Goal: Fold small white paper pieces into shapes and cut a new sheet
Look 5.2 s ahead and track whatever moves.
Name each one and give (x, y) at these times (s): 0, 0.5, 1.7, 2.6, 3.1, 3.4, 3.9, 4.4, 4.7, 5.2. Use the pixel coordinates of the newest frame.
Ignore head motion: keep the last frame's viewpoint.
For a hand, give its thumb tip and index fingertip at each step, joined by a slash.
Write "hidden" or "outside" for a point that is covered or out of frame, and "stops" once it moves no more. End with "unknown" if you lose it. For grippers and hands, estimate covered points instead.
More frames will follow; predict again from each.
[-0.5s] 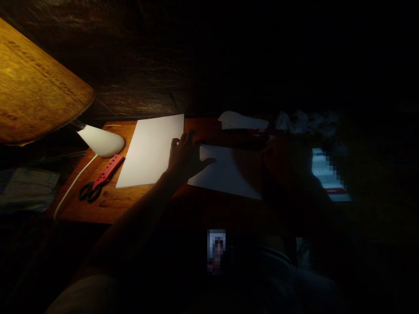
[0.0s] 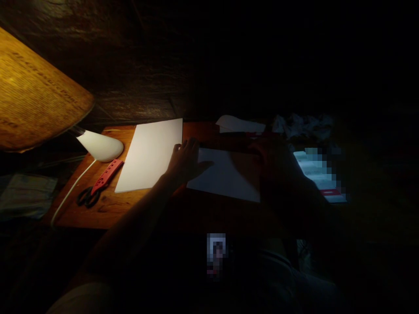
folded white paper sheet: (226, 174) (221, 178) (212, 136) (225, 137) (238, 167) (231, 144) (226, 154) (232, 147) (223, 149) (226, 152)
left hand: (211, 162)/(202, 149) (205, 157)/(202, 146) (217, 152)/(209, 142) (193, 141)/(191, 142) (233, 173)/(227, 150) (206, 136)/(215, 143) (217, 154)/(208, 137) (202, 149)/(204, 138) (190, 147)/(198, 139) (198, 151)/(210, 140)
right hand: (252, 156)/(247, 150) (240, 169)/(241, 156) (222, 172)/(229, 139) (255, 147)/(251, 148) (232, 171)/(228, 170) (242, 150)/(243, 146) (236, 158)/(236, 147) (251, 149)/(271, 117) (236, 173)/(255, 124) (235, 165)/(238, 140)

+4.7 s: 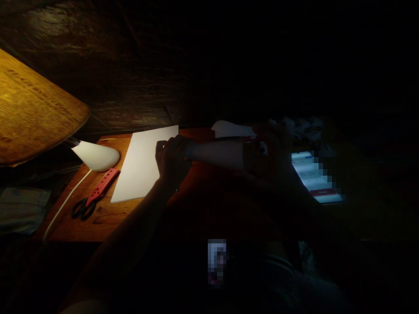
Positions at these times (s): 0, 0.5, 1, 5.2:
folded white paper sheet: (219, 154) (223, 157) (223, 160) (229, 149)
left hand: (187, 153)/(195, 145) (195, 157)/(206, 146) (208, 159)/(211, 158) (181, 141)/(180, 141)
right hand: (233, 177)/(248, 130) (232, 170)/(234, 146) (233, 167)/(231, 155) (264, 145)/(264, 143)

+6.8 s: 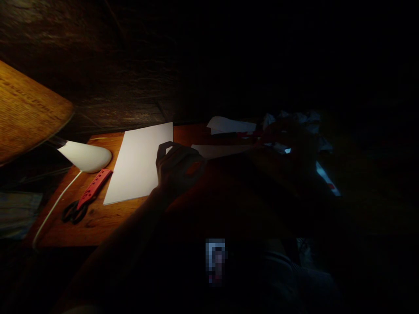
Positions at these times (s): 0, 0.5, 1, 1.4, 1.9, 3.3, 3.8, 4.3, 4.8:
folded white paper sheet: (226, 151) (233, 147) (234, 165) (229, 170) (214, 169) (208, 170) stops
red-handled knife: (237, 135) (237, 135) (237, 135) (237, 135) (237, 135) (255, 139) (254, 151) (254, 164) (254, 177)
left hand: (200, 160)/(200, 162) (187, 151)/(187, 154) (187, 150)/(183, 157) (195, 151)/(193, 150) (208, 163)/(208, 142) (217, 194)/(222, 160) (216, 194)/(223, 159) (215, 194)/(223, 160) (218, 196)/(225, 162)

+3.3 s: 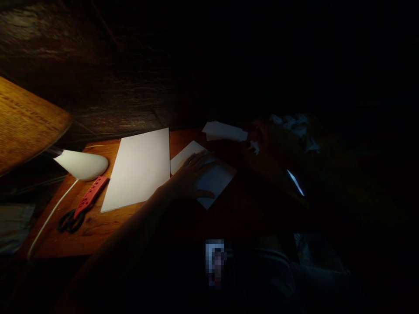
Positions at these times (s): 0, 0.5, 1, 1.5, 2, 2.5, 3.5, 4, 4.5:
red-handled knife: (247, 142) (248, 154) (248, 166) (248, 178) (243, 176) (245, 172) (237, 167) (226, 161) (223, 158)
right hand: (253, 135)/(247, 129) (276, 197)/(265, 181) (280, 200)/(270, 189) (254, 185)/(248, 182) (246, 180)/(244, 181) (255, 179)/(252, 180) (246, 168)/(243, 170) (236, 161)/(233, 163) (232, 157)/(228, 159)

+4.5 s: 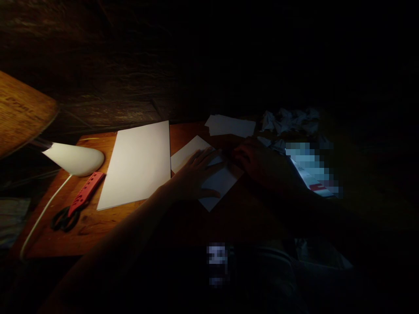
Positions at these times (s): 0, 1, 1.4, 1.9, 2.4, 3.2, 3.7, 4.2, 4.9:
red-handled knife: (228, 155) (219, 149) (219, 150) (224, 148) (205, 125) (187, 133) (190, 134) stops
left hand: (220, 198)/(226, 164) (220, 199)/(224, 166) (221, 198)/(225, 165) (220, 199)/(226, 164) (218, 197)/(223, 167) (221, 195)/(219, 167) (212, 168)/(215, 149) (205, 160)/(209, 149) (203, 159)/(201, 146)
right hand: (236, 153)/(232, 156) (225, 148)/(221, 149) (227, 145)/(225, 146) (230, 145)/(229, 144) (208, 124)/(204, 126) (207, 134)/(201, 131) (221, 158)/(224, 149) (218, 164)/(222, 154) (215, 165)/(225, 149)

